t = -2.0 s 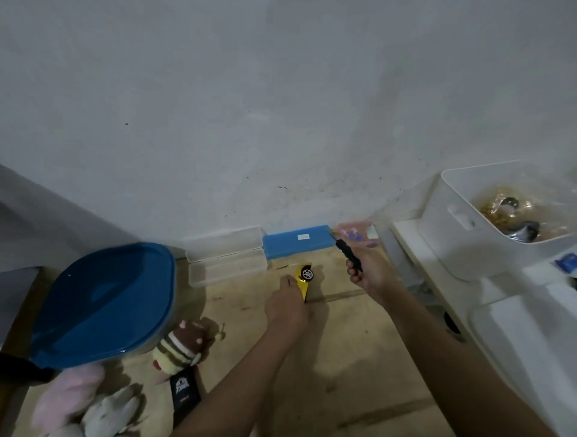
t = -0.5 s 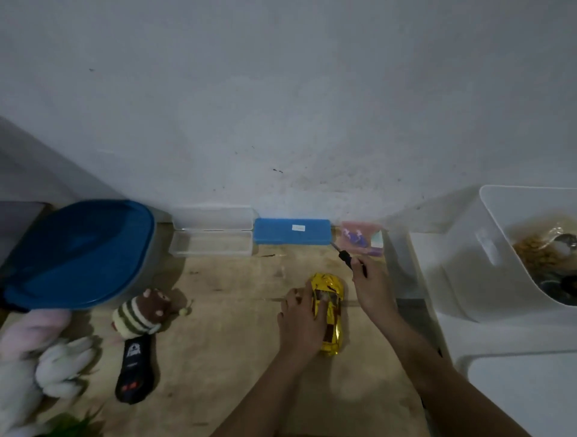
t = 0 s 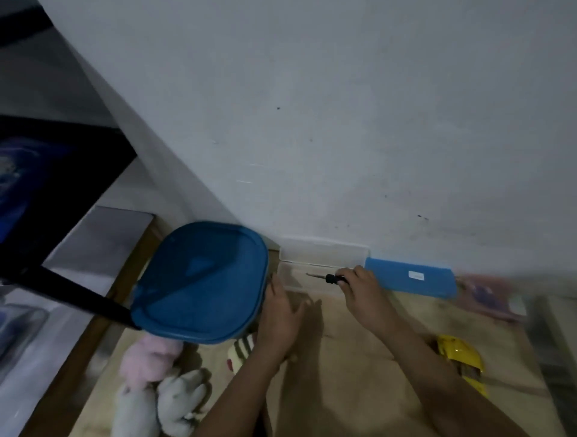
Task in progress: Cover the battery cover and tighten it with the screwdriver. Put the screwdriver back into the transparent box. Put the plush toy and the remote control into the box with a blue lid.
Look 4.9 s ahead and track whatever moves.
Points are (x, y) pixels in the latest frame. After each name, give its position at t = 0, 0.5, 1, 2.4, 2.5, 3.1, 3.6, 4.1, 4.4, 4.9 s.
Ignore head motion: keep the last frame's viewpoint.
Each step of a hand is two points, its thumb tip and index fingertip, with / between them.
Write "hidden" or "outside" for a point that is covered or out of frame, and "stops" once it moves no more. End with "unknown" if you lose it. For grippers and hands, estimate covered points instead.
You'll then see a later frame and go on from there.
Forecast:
black screwdriver: (331, 278) (316, 281) hidden hidden hidden hidden hidden hidden hidden hidden
blue square lid: (202, 282) (202, 282) (202, 282) (202, 282) (202, 282) (205, 278) (206, 279) (206, 267) (235, 263) (367, 369)
left hand: (307, 295)/(273, 268) (302, 284)/(289, 262) (305, 282)/(290, 262) (168, 332)/(133, 316) (167, 332)/(138, 311) (161, 337)/(150, 306) (166, 341)/(152, 307) (166, 343)/(144, 298) (169, 332)/(142, 297) (171, 327)/(143, 305)
right hand: (341, 278)/(337, 274) (334, 260)/(332, 244) (324, 285)/(319, 271) (200, 289)/(191, 277) (178, 300)/(172, 286) (133, 323)/(151, 286) (134, 317)/(152, 294) (156, 303)/(169, 295) (252, 311)/(238, 286) outside/(323, 401)

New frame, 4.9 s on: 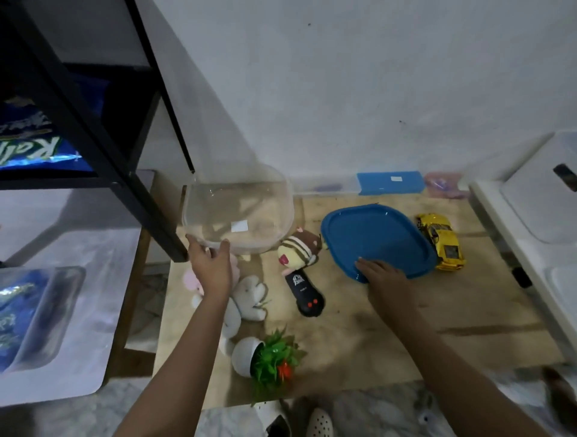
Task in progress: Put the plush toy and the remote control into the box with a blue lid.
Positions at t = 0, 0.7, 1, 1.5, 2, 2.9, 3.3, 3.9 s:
white and pink plush toys: (236, 296) (234, 289) (235, 286) (218, 276) (231, 202) (230, 215) stops
striped bee plush toy: (298, 250) (291, 254) (294, 256) (314, 239) (268, 220) (266, 224) stops
black remote control: (305, 292) (305, 292) (305, 292) (305, 292) (305, 292) (305, 292) (300, 285) (344, 282)
small potted plastic plant: (264, 359) (264, 359) (264, 359) (264, 359) (264, 359) (264, 359) (268, 359) (266, 346)
left hand: (226, 241)/(191, 232) (253, 319)/(234, 268) (249, 308)/(235, 268) (240, 307)/(214, 266) (242, 231)/(225, 186) (235, 266)/(240, 240) (243, 376)/(266, 325) (263, 370)/(255, 329)
right hand: (372, 288)/(357, 265) (285, 269)/(278, 238) (285, 273)/(284, 245) (305, 259)/(305, 222) (266, 233)/(259, 197) (291, 244)/(279, 246) (299, 304)/(286, 273) (337, 275)/(350, 259)

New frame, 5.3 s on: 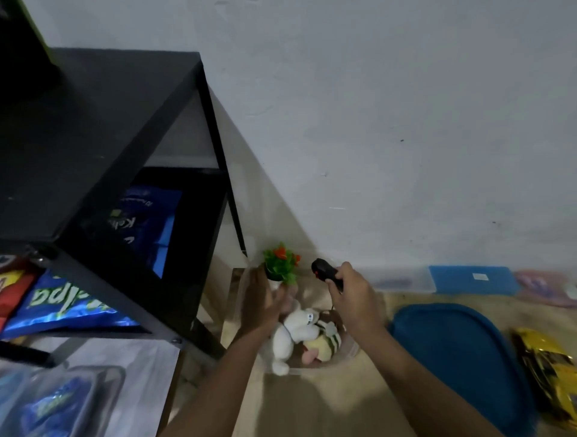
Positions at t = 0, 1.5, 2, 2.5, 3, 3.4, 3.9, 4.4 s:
blue square lid: (463, 365) (463, 365) (463, 365) (461, 371) (462, 360) (357, 321) (311, 312) (313, 318)
black remote control: (326, 272) (318, 295) (326, 295) (326, 295) (326, 295) hidden hidden hidden
left hand: (294, 281)/(266, 264) (296, 309)/(286, 277) (343, 299)/(333, 267) (434, 392)/(405, 356) (410, 372)/(391, 337) (297, 324)/(292, 288) (263, 310)/(237, 290) (260, 309)/(246, 290)
right hand: (328, 279)/(336, 279) (295, 339)/(305, 297) (395, 301)/(391, 281) (477, 342)/(482, 313) (492, 304)/(491, 297) (403, 282)/(394, 268) (351, 278)/(351, 257) (356, 286)/(354, 263)

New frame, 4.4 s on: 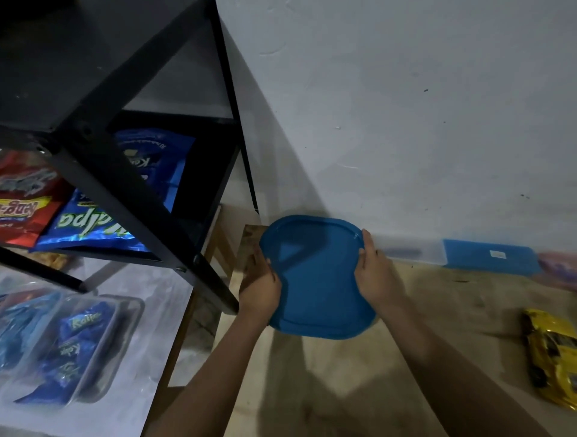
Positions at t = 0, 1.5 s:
left hand: (266, 262)/(255, 244) (285, 248)/(270, 224)
right hand: (362, 249)/(363, 228) (346, 259)/(366, 233)

